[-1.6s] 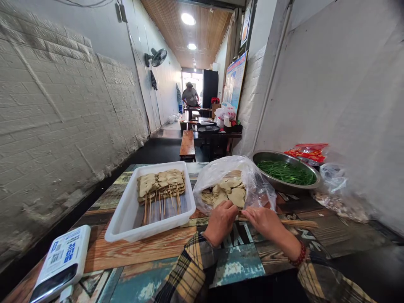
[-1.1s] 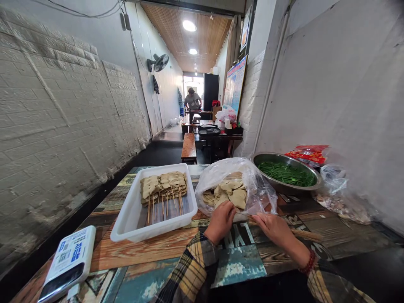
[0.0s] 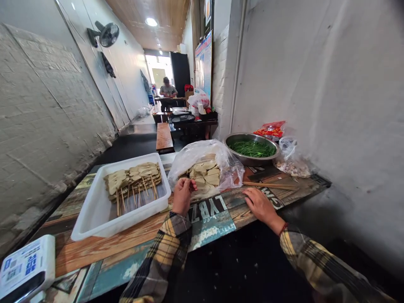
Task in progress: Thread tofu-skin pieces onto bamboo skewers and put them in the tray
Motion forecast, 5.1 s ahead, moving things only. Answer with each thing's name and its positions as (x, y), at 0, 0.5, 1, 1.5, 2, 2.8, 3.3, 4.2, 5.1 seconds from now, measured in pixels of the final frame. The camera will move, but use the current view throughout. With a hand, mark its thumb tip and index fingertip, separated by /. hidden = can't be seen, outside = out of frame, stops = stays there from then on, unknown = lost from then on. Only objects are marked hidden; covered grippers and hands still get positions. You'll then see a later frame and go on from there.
bamboo skewer: (218, 193) (211, 202) (206, 200) (209, 200) (205, 199) (226, 193) stops
beige tofu-skin piece: hidden hidden hidden hidden hidden (199, 169) (202, 175) (202, 177) (204, 179)
left hand: (191, 179)/(189, 182) (186, 198)/(184, 202) (184, 208)/(183, 213) (187, 207)/(185, 212) (191, 206)/(191, 213) (197, 172)/(196, 173) (199, 178)/(197, 175) (199, 179)/(196, 181) (210, 179)/(204, 177)
right hand: (247, 199)/(242, 195) (248, 199)/(246, 196) (247, 201)/(245, 196) (239, 202)/(235, 199) (221, 176)/(216, 180) (212, 178)/(205, 176) unknown

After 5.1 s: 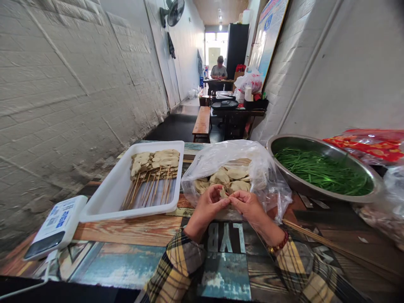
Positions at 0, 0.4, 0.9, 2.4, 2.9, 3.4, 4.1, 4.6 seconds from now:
beige tofu-skin piece: (225, 194) (225, 195) (226, 196) (233, 191) (224, 191) (227, 192) stops
left hand: (231, 200)/(225, 189) (228, 198)/(225, 190) (230, 200)/(227, 190) (212, 178)/(212, 182) (221, 191)/(216, 185) (225, 195)/(221, 193) (218, 190)/(219, 183) (231, 198)/(226, 196)
right hand: (228, 197)/(230, 203) (231, 195)/(235, 203) (230, 194)/(233, 201) (235, 189)/(230, 192) (234, 190)/(231, 195) unknown

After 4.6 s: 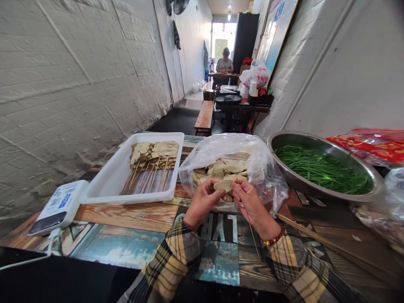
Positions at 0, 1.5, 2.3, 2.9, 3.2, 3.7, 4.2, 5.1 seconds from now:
bamboo skewer: (249, 224) (244, 229) (245, 229) (244, 228) (244, 227) (243, 227) (243, 226) (240, 222)
beige tofu-skin piece: (224, 185) (214, 180) (217, 182) stops
left hand: (226, 190)/(222, 188) (214, 183)/(211, 182) (219, 186)/(217, 184) (216, 183)/(214, 188) (214, 184)/(212, 189) (212, 183)/(211, 189) (211, 182)/(210, 188) (215, 183)/(214, 190)
right hand: (232, 184)/(232, 184) (222, 197)/(215, 188) (223, 194)/(216, 189) stops

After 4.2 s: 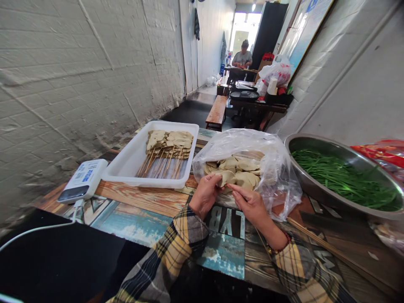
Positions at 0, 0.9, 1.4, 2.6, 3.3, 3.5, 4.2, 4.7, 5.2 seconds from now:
bamboo skewer: (252, 222) (249, 218) hidden (245, 218) (250, 215) (256, 214) (254, 216) (242, 215) (243, 215)
beige tofu-skin piece: (225, 178) (228, 177) (229, 178) (227, 178) (235, 178) (244, 178) (239, 178) (227, 186) (226, 187)
beige tofu-skin piece: hidden hidden hidden hidden hidden (222, 179) (221, 175) (216, 170) (218, 171)
left hand: (225, 175)/(223, 181) (228, 177)/(226, 183) (228, 178)/(224, 186) (227, 174)/(223, 184) (233, 177)/(232, 182) (222, 172)/(222, 172) (221, 174)/(216, 175) (218, 171)/(212, 168) (217, 171)/(213, 168)

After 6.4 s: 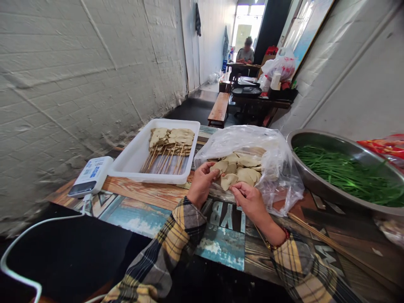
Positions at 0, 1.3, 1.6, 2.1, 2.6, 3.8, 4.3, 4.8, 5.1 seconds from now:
bamboo skewer: (244, 209) (244, 210) (243, 208) (244, 210) (246, 208) (239, 208) (240, 208) (247, 201) (254, 196)
beige tofu-skin piece: (229, 182) (229, 182) (229, 181) (229, 181) (231, 178) (227, 181) (228, 180) (237, 177) (244, 176)
beige tofu-skin piece: (220, 167) (223, 170) (224, 169) (225, 170) (227, 168) (221, 170) (224, 171) (231, 167) (242, 164)
left hand: (222, 169)/(218, 165) (220, 170)/(218, 170) (221, 170)/(219, 169) (222, 170)/(221, 172) (224, 168)/(225, 171) (219, 165)/(221, 166) (223, 167)/(226, 171) (220, 165)/(222, 166) (222, 173)/(223, 173)
right hand: (231, 188)/(230, 193) (231, 189)/(229, 193) (231, 188)/(229, 193) (231, 187)/(229, 192) (233, 183)/(232, 189) (228, 189)/(226, 192) (230, 188)/(229, 195) (238, 181)/(237, 188) (247, 176)/(245, 182)

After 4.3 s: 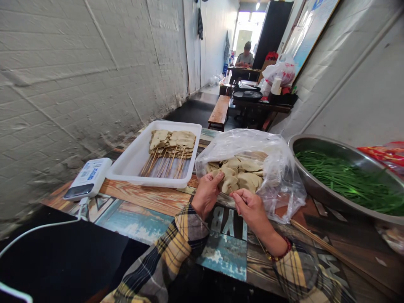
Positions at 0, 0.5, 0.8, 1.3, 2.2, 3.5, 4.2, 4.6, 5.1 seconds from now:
bamboo skewer: (242, 214) (249, 207) (257, 202) (256, 203) (262, 197) (258, 199) (257, 196) (259, 200) (250, 206)
beige tofu-skin piece: (230, 185) (239, 181) (247, 181) (247, 180) (251, 181) (248, 181) (248, 180) (248, 180) (241, 185)
beige tofu-skin piece: (227, 175) (233, 171) (245, 169) (241, 167) (250, 166) (244, 167) (245, 166) (244, 166) (236, 174)
beige tofu-skin piece: hidden hidden hidden hidden hidden (228, 182) (229, 181) (229, 178) (216, 170)
left hand: (226, 172)/(229, 176) (223, 169)/(224, 170) (224, 178)/(225, 177) (227, 186)/(229, 185) (222, 185)/(226, 184) (229, 186)/(232, 184) (224, 187)/(227, 189) (226, 177)/(221, 178) (218, 171)/(214, 165)
right hand: (232, 193)/(231, 200) (241, 186)/(239, 193) (250, 181)/(248, 187) (249, 182)/(245, 187) (257, 178)/(253, 183) (252, 180)/(248, 185) (252, 179)/(249, 186) (252, 180)/(248, 186) (241, 189)/(239, 194)

